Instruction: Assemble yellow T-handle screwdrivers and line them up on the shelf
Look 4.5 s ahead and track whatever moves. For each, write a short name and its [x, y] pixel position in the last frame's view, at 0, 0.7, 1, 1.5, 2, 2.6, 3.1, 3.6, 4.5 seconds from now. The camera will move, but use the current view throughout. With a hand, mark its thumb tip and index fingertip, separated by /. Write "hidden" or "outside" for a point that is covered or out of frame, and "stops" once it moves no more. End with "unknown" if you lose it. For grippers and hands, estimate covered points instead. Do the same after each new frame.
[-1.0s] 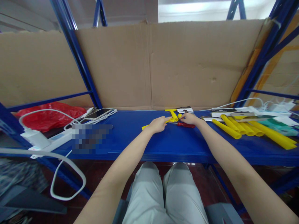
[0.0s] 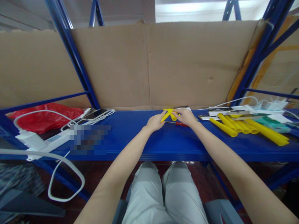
yellow T-shaped handle: [163, 119] [174, 112] [174, 112] [159, 113] [163, 113] [168, 113] stops
thin metal blade: [175, 111] [186, 103] [187, 104] [178, 108] [177, 110] [179, 116] hidden hidden hidden
left hand: [164, 122]/[166, 110] [168, 121]/[170, 110] [167, 119]/[170, 111] [159, 114]/[158, 110] [163, 115]/[162, 112] [171, 116]/[168, 113] [168, 119]/[170, 116] stops
right hand: [173, 112]/[171, 111] [186, 103]/[185, 103] [186, 104]/[186, 102] [180, 108]/[179, 104] [179, 110]/[177, 108] [176, 119]/[173, 117] stops

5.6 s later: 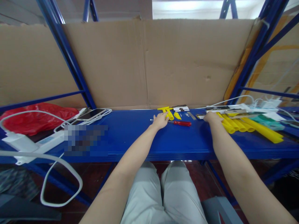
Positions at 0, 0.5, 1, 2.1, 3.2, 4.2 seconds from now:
yellow T-shaped handle: [221, 124] [221, 124] [216, 120] [183, 113] [175, 110] [170, 111]
black and white packaging card: [202, 117] [202, 116] [200, 110] [175, 105] [170, 101] [167, 105]
left hand: [167, 117]/[168, 112] [167, 117]/[168, 113] [167, 117]/[168, 112] [170, 115]/[174, 109] [166, 107]/[169, 105] [162, 103]/[165, 105]
right hand: [205, 117]/[207, 114] [207, 118]/[208, 115] [201, 114]/[200, 112] [179, 109]/[174, 106] [175, 112]/[170, 107] [169, 113]/[172, 105]

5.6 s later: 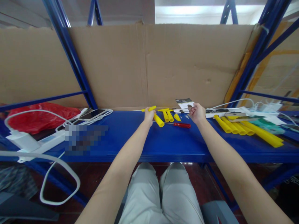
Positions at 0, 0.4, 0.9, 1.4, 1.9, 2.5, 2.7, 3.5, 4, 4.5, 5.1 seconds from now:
yellow T-shaped handle: [156, 118] [146, 119] [147, 122] [148, 122] [149, 123] [149, 123] [149, 123] [142, 126] stops
black and white packaging card: [185, 104] [183, 109] [181, 109] [179, 110] [180, 111] stops
left hand: [156, 112]/[150, 107] [149, 111]/[147, 106] [149, 113]/[149, 111] [150, 113]/[150, 111] [151, 113]/[151, 110] [151, 113]/[151, 111] [151, 113]/[151, 111] [148, 119]/[149, 119] stops
right hand: [191, 103]/[194, 106] [189, 106]/[192, 106] [184, 105]/[184, 105] [181, 111]/[183, 110] [182, 111]/[183, 110] [183, 111]/[184, 110] [184, 111]/[185, 110] [176, 125]/[178, 125] [174, 125]/[177, 124] [175, 123]/[177, 121] [175, 122]/[177, 121]

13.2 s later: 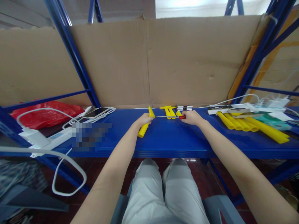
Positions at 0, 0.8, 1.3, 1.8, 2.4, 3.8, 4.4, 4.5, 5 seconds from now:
yellow T-shaped handle: [145, 125] [145, 125] [145, 125] [146, 125] [146, 125] [157, 127] stops
red-handled screwdriver: [181, 117] [180, 118] [180, 118] [180, 119] [179, 122] [175, 126] stops
left hand: [152, 120]/[153, 120] [152, 120]/[153, 120] [152, 120]/[153, 120] [152, 120]/[153, 120] [153, 120]/[153, 120] [164, 123]/[165, 123] stops
right hand: [182, 118]/[182, 118] [182, 119]/[182, 118] [182, 119]/[182, 119] [181, 121]/[183, 120] [176, 126]/[181, 122] [170, 118]/[170, 119] stops

